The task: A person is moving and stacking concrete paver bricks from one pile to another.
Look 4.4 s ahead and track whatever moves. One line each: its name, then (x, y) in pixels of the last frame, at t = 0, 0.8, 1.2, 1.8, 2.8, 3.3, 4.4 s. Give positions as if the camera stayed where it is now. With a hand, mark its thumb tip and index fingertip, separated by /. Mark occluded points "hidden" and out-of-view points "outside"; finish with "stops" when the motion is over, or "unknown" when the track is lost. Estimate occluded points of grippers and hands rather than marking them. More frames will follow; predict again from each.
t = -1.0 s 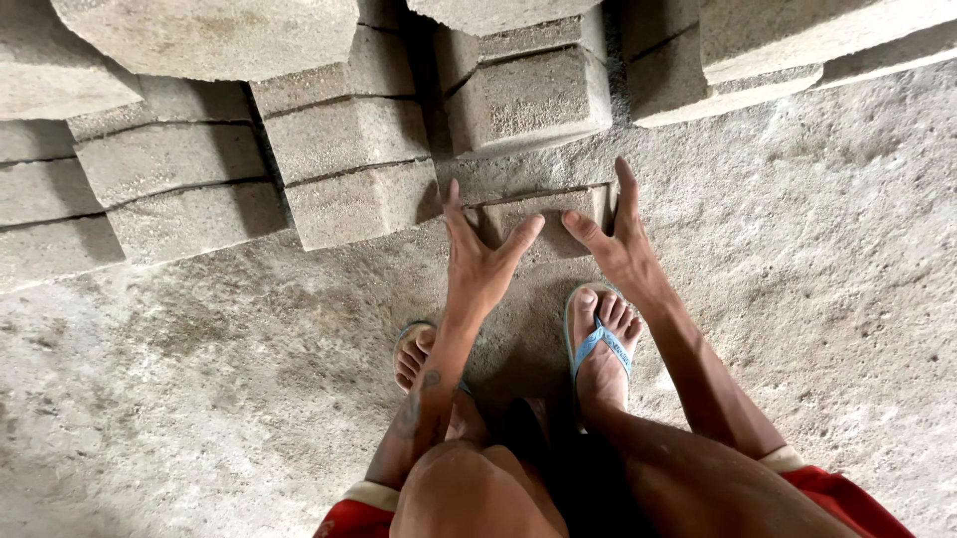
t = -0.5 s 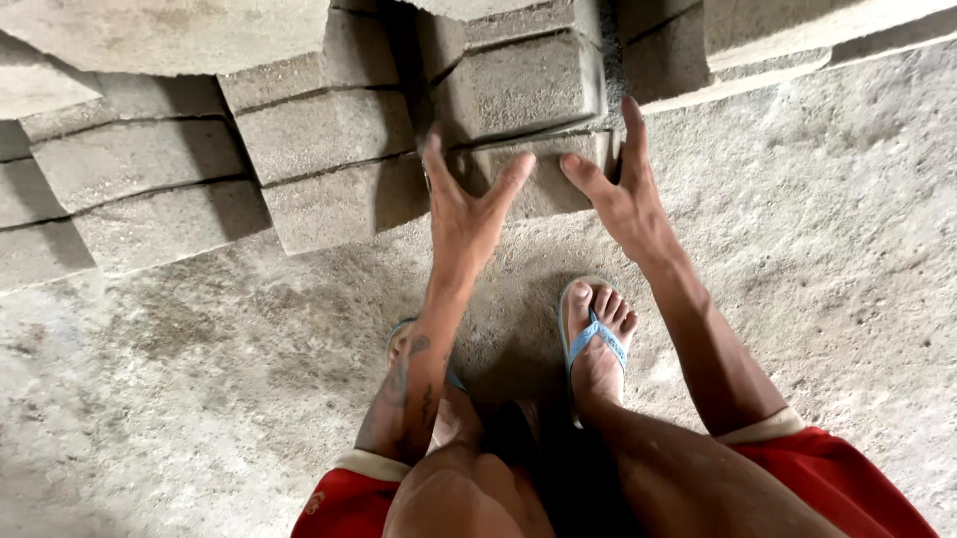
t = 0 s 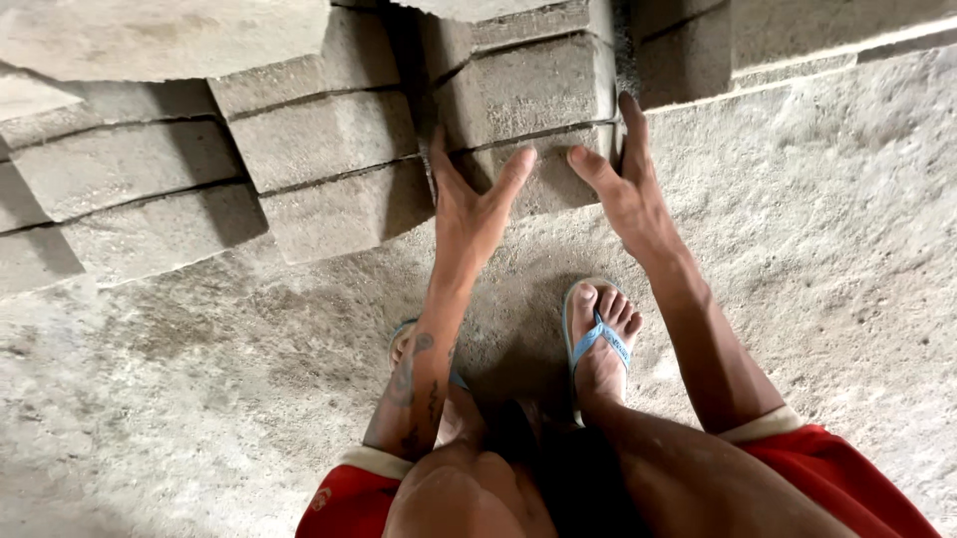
left hand: (525, 151)/(431, 124) (499, 143)/(435, 121) (502, 141)/(434, 125) (558, 216)/(474, 128) (567, 225)/(485, 130) (561, 227)/(478, 131) (537, 237)/(473, 184)
right hand: (576, 150)/(627, 85) (588, 153)/(624, 89) (664, 146)/(642, 106) (673, 133)/(621, 109) (668, 149)/(625, 121) (635, 152)/(607, 124) (571, 131)/(569, 121)

